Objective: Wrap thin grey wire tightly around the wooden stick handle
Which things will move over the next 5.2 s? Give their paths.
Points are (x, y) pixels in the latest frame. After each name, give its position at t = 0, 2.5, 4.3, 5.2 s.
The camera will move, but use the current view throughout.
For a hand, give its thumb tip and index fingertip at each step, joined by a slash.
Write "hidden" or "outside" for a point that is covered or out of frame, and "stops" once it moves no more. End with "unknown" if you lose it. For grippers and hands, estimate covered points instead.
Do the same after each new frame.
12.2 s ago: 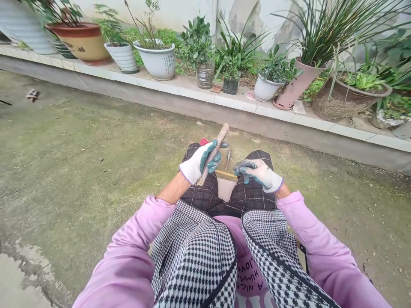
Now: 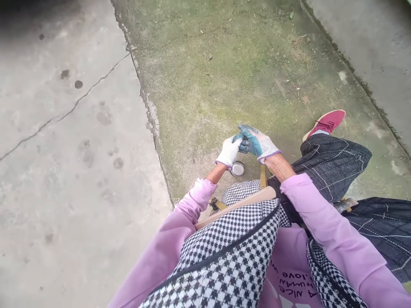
wooden stick handle: hidden (353, 225) (384, 191) (367, 177)
white and teal work glove: (258, 143) (382, 186) (366, 261) outside
left hand: (245, 135)/(243, 140) (352, 146)/(355, 147) (357, 196)/(349, 178) (347, 182)/(342, 166)
right hand: (239, 128)/(239, 127) (371, 194)/(362, 182) (364, 251)/(357, 247) (398, 223)/(376, 216)

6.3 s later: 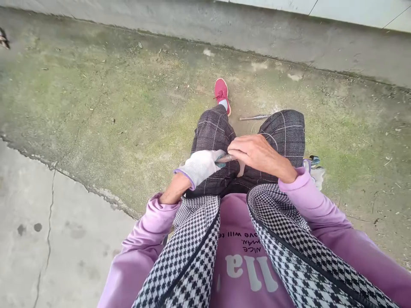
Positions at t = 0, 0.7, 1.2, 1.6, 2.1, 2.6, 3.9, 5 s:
wooden stick handle: (225, 159) (217, 139) (222, 144) (224, 151) (227, 158) (229, 163) (205, 130) (218, 141)
thin grey wire: (227, 157) (224, 136) (227, 142) (230, 152) (231, 157) (233, 162) (216, 138) (223, 141)
left hand: (225, 166)/(220, 164) (223, 148)/(216, 150) (225, 155)/(216, 157) unknown
right hand: (228, 154)/(231, 161) (229, 143)/(230, 150) (227, 145)/(233, 151) (227, 140)/(232, 144) (229, 150)/(232, 157) (233, 157)/(239, 161) (223, 150)/(225, 156) (227, 154)/(233, 162)

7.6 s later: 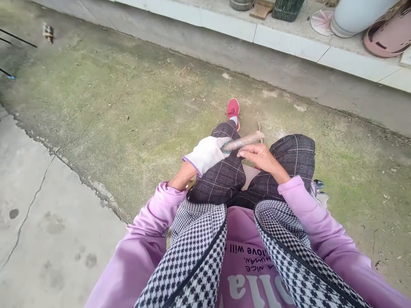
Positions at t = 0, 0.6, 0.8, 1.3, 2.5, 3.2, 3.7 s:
wooden stick handle: (234, 145) (228, 141) (233, 143) (246, 148) (247, 158) (251, 163) (260, 165)
thin grey wire: (237, 145) (234, 137) (238, 139) (248, 146) (249, 158) (254, 158) (263, 159)
right hand: (238, 152)/(238, 158) (246, 132)/(242, 139) (259, 120)/(245, 130) (250, 149)/(244, 146) (256, 173)/(254, 175) (312, 187)/(314, 180) (303, 206)/(299, 205)

